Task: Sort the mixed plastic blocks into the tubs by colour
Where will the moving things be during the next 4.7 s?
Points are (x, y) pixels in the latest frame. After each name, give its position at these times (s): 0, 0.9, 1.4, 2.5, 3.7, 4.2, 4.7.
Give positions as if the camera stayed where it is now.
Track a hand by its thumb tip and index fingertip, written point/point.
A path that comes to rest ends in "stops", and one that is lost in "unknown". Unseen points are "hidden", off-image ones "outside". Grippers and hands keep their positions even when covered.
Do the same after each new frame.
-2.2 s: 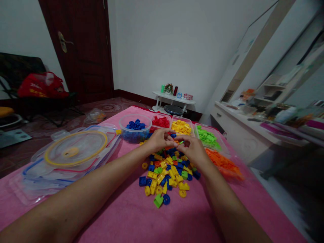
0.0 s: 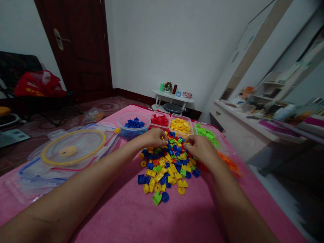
handful of blue blocks: hidden hidden hidden (168, 143) (155, 128) hidden hidden
left hand: (166, 144)/(166, 143) (154, 146)/(161, 145) (157, 142)/(162, 142) (172, 130)/(175, 140) (161, 121)/(162, 122) (165, 127)/(166, 130) (167, 127)/(167, 131)
right hand: (186, 144)/(186, 143) (178, 155)/(176, 149) (179, 155)/(177, 153) (176, 139)/(171, 134) (147, 169)/(149, 167) (160, 155)/(152, 149) (154, 160)/(142, 155)

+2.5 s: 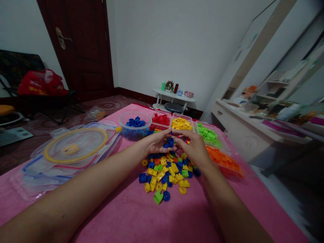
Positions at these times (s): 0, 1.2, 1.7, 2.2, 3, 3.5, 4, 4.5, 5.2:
handful of blue blocks: (169, 142) (156, 127) hidden hidden hidden hidden hidden hidden hidden
left hand: (174, 129)/(177, 139) (163, 120)/(164, 121) (167, 126)/(168, 129) (168, 126)/(169, 130) (169, 127)/(169, 131) (169, 127)/(169, 131) stops
right hand: (177, 138)/(173, 133) (149, 168)/(151, 166) (161, 154)/(153, 148) (155, 160)/(143, 154) (154, 158)/(150, 155) (157, 157)/(153, 153) stops

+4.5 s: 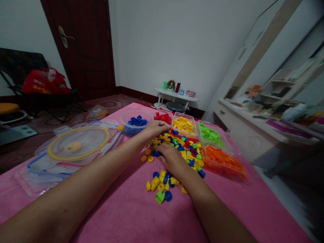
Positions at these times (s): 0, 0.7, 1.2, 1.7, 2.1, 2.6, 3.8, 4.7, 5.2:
left hand: (172, 127)/(172, 130) (172, 129)/(171, 131) (171, 129)/(170, 132) (174, 129)/(178, 141) (173, 130)/(178, 141) unknown
right hand: (161, 156)/(156, 154) (160, 156)/(155, 153) (167, 147)/(164, 144) (181, 136)/(179, 132) (183, 135)/(182, 131) (184, 144)/(180, 142) (182, 134)/(181, 128) (275, 113)/(277, 114) (294, 113)/(294, 111)

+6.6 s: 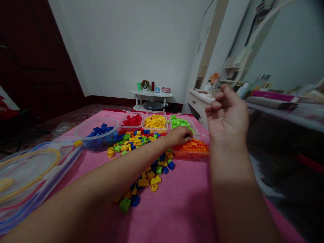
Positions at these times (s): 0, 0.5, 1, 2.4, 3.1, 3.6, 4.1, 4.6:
handful of blue blocks: (188, 136) (188, 137) (185, 139) (185, 139) (185, 139) (186, 139) (188, 133) (128, 134)
left hand: (191, 139)/(192, 139) (192, 140)/(194, 136) (194, 128)/(192, 133) (137, 162)/(142, 150) stops
right hand: (226, 87)/(225, 87) (222, 88)/(220, 88) (219, 89)/(218, 89) (155, 110)/(153, 107) (190, 143)/(183, 135) (184, 144)/(176, 139) (186, 138)/(182, 135) (121, 140)/(117, 136)

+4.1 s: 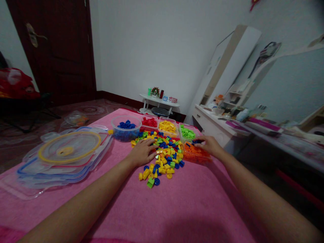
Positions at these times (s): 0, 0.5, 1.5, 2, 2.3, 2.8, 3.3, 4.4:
handful of blue blocks: (197, 141) (156, 132) hidden hidden hidden hidden hidden hidden
right hand: (196, 144)/(193, 141) (153, 135)/(150, 132) (191, 144)/(189, 143) (189, 146)/(189, 144) (190, 143)/(192, 142) (150, 128)/(149, 125) (194, 137)/(193, 138) (203, 147)/(205, 150)

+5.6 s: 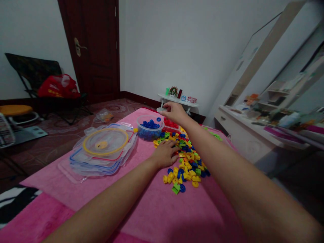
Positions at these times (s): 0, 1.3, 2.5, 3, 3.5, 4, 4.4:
left hand: (179, 157)/(181, 150) (179, 147)/(180, 148) (177, 148)/(180, 148) stops
right hand: (161, 112)/(163, 109) (188, 154)/(185, 151) (180, 155)/(180, 153) (179, 154)/(181, 153) stops

